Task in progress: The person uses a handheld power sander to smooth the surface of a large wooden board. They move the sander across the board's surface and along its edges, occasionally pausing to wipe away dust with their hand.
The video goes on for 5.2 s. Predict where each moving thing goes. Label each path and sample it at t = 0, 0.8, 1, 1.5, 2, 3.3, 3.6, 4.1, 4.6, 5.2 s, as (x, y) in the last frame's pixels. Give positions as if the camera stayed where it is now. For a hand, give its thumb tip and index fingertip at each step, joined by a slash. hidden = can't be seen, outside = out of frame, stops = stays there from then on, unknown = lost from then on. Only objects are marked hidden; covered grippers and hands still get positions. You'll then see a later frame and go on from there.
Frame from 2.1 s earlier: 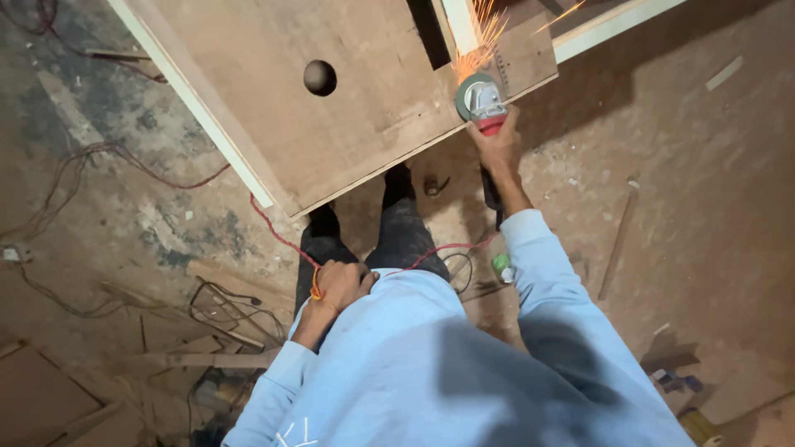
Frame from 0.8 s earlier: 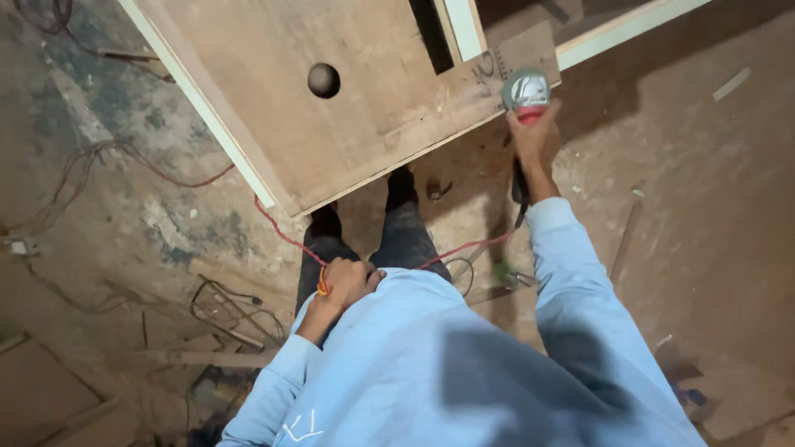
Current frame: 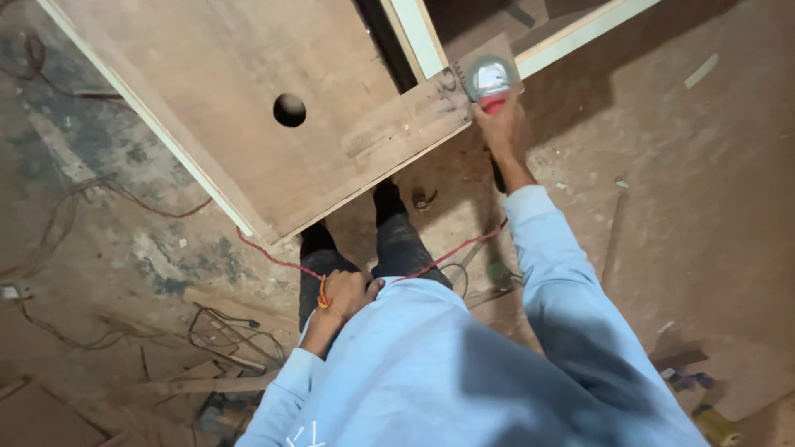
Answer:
red and silver power sander with green disc: (493, 97) (514, 101) (517, 101) (528, 105) (528, 117) (384, 156) (486, 99) (354, 180) (426, 165) (333, 219)
left hand: (381, 283)/(367, 289) (393, 276)/(381, 285) (393, 275)/(380, 286) (396, 274)/(382, 282) (396, 274)/(381, 281) (379, 287)/(368, 294) (372, 292)/(362, 299) (359, 302)/(348, 308) (346, 305)/(336, 307) (367, 262)/(346, 253)
right hand: (475, 107)/(513, 88) (497, 105)/(535, 95) (499, 104)/(543, 93) (507, 107)/(544, 98) (508, 120)/(544, 114) (380, 168)/(400, 133) (463, 115)/(500, 94) (355, 202)/(369, 165) (408, 174)/(439, 154) (303, 237)/(335, 208)

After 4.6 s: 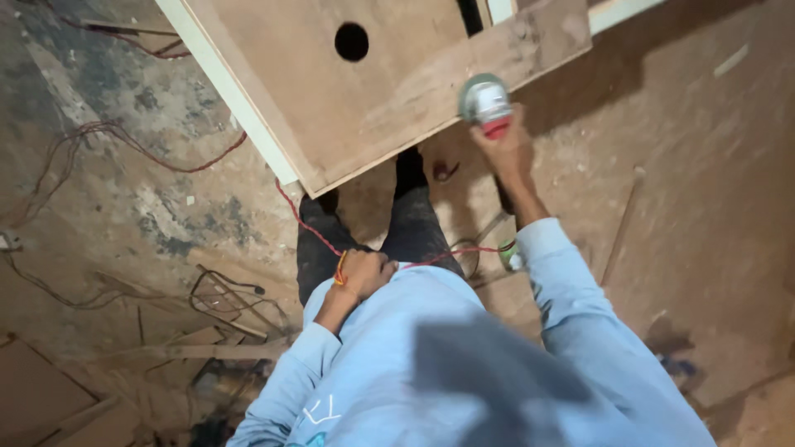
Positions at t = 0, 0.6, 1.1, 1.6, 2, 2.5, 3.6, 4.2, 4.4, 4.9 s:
red and silver power sander with green disc: (492, 118) (387, 171) (369, 192) (356, 206) (436, 170) (386, 193) (450, 157) (463, 148) (368, 198) (473, 138)
left hand: (397, 262)/(382, 265) (417, 221)/(391, 212) (407, 239)/(387, 231) (395, 243)/(374, 233) (444, 225)/(424, 217) (423, 239)/(401, 231) (476, 207)/(455, 202) (478, 203)/(454, 199) (433, 231)/(411, 229) (499, 191)/(475, 186)
right hand: (471, 127)/(506, 108) (358, 187)/(395, 157) (358, 216)/(380, 179) (351, 226)/(368, 191) (408, 188)/(441, 161) (374, 214)/(393, 180) (435, 174)/(465, 141) (448, 167)/(479, 136) (377, 215)/(389, 174) (460, 153)/(491, 123)

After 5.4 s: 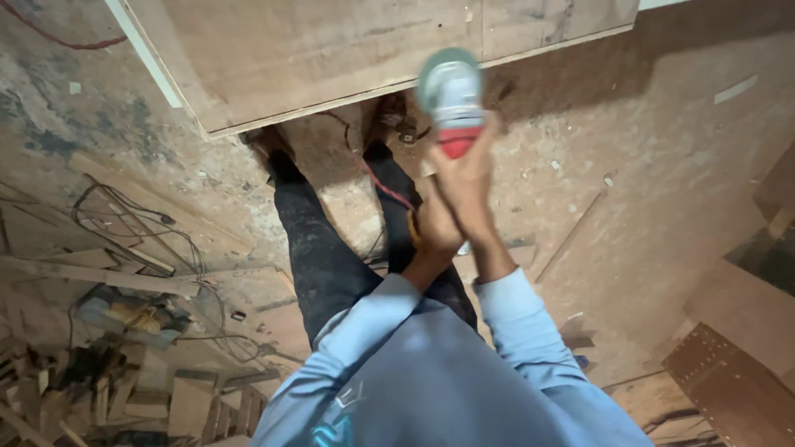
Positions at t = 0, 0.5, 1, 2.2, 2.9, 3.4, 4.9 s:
red and silver power sander with green disc: (457, 122) (512, 110) (510, 101) (464, 96) (282, 152) (270, 170) (444, 301)
left hand: (475, 195)/(446, 177) (504, 188)/(474, 168) (501, 183)/(478, 164) (472, 178)/(444, 151) (346, 218)/(329, 194) (342, 230)/(323, 213) (300, 172)/(281, 120)
right hand: (439, 142)/(492, 109) (482, 125)/(538, 102) (483, 120)/(538, 99) (444, 117)/(494, 92) (264, 186)/(295, 144) (267, 201)/(296, 155) (428, 290)/(470, 288)

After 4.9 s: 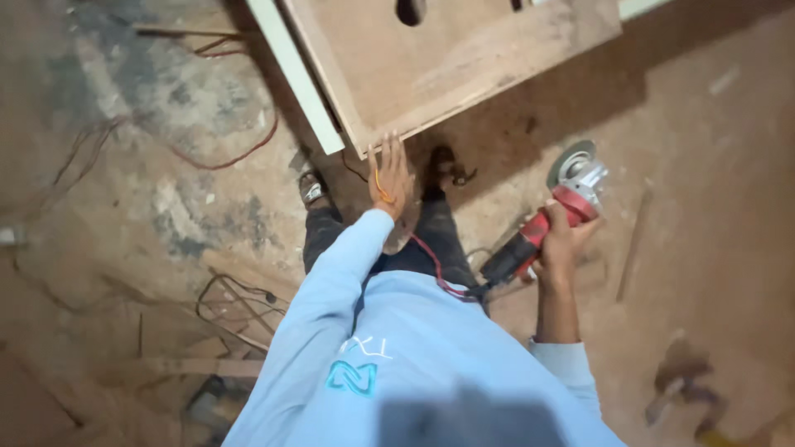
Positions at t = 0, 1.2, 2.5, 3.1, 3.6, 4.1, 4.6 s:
red and silver power sander with green disc: (562, 209) (559, 194) (448, 281) (342, 118) outside outside outside
left hand: (411, 176)/(398, 136) (413, 175)/(391, 143) (361, 179)/(370, 166) (268, 187)/(286, 140) outside outside outside
right hand: (548, 199)/(578, 196) (543, 193)/(576, 181) (441, 269)/(465, 269) (325, 113)/(372, 132) outside outside outside

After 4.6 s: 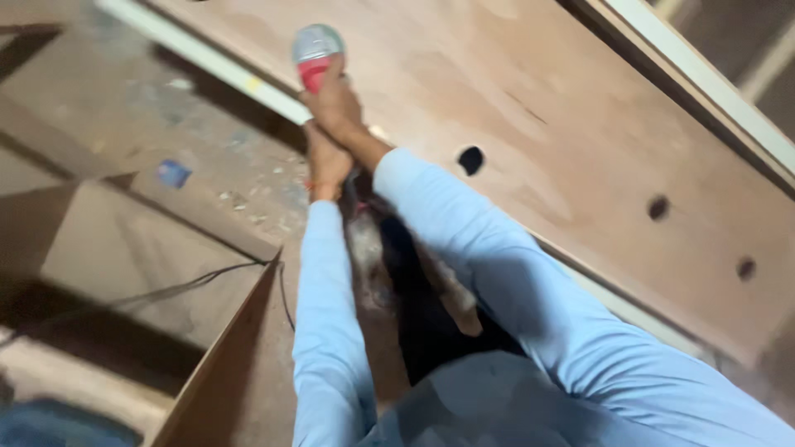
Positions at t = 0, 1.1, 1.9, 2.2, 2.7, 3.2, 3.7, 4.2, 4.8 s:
red and silver power sander with green disc: (319, 67) (558, 228) (738, 356) (622, 279) (627, 255) (721, 347) (572, 194) (703, 290) (678, 255)
left hand: (367, 128)/(345, 110) (571, 295)/(550, 261) (707, 389)/(697, 363) (637, 347)/(620, 312) (629, 314)/(619, 282) (691, 381)/(679, 352) (585, 250)/(563, 221) (691, 333)/(672, 303) (663, 318)/(663, 288)
right hand: (307, 99)/(339, 64) (548, 243)/(574, 234) (717, 348)/(744, 370) (603, 296)/(622, 288) (605, 271)/(621, 263) (708, 341)/(731, 356) (568, 223)/(586, 198) (690, 298)/(728, 307) (676, 275)/(696, 267)

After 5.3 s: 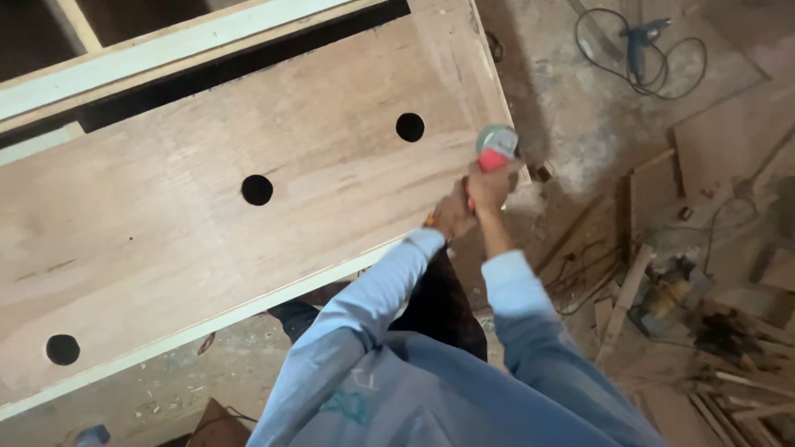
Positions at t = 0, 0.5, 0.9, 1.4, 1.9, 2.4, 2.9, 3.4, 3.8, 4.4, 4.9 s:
red and silver power sander with green disc: (493, 155) (412, 93) (430, 152) (425, 165) (422, 118) (451, 143) (465, 148) (296, 133) (171, 198) (426, 74) outside
left hand: (483, 206)/(462, 175) (431, 157)/(405, 141) (444, 207)/(416, 184) (433, 220)/(409, 203) (447, 170)/(416, 159) (464, 197)/(434, 179) (474, 199)/(449, 180) (366, 174)/(334, 168) (325, 180)/(307, 176) (429, 121)/(421, 108) (39, 275)/(34, 275)
right hand: (466, 160)/(496, 156) (436, 126)/(468, 112) (418, 168)/(450, 149) (405, 175)/(446, 160) (410, 136)/(443, 113) (432, 158)/(474, 142) (450, 161)/(491, 140) (297, 161)/(313, 132) (193, 217)/(189, 182) (382, 87)/(417, 58) outside

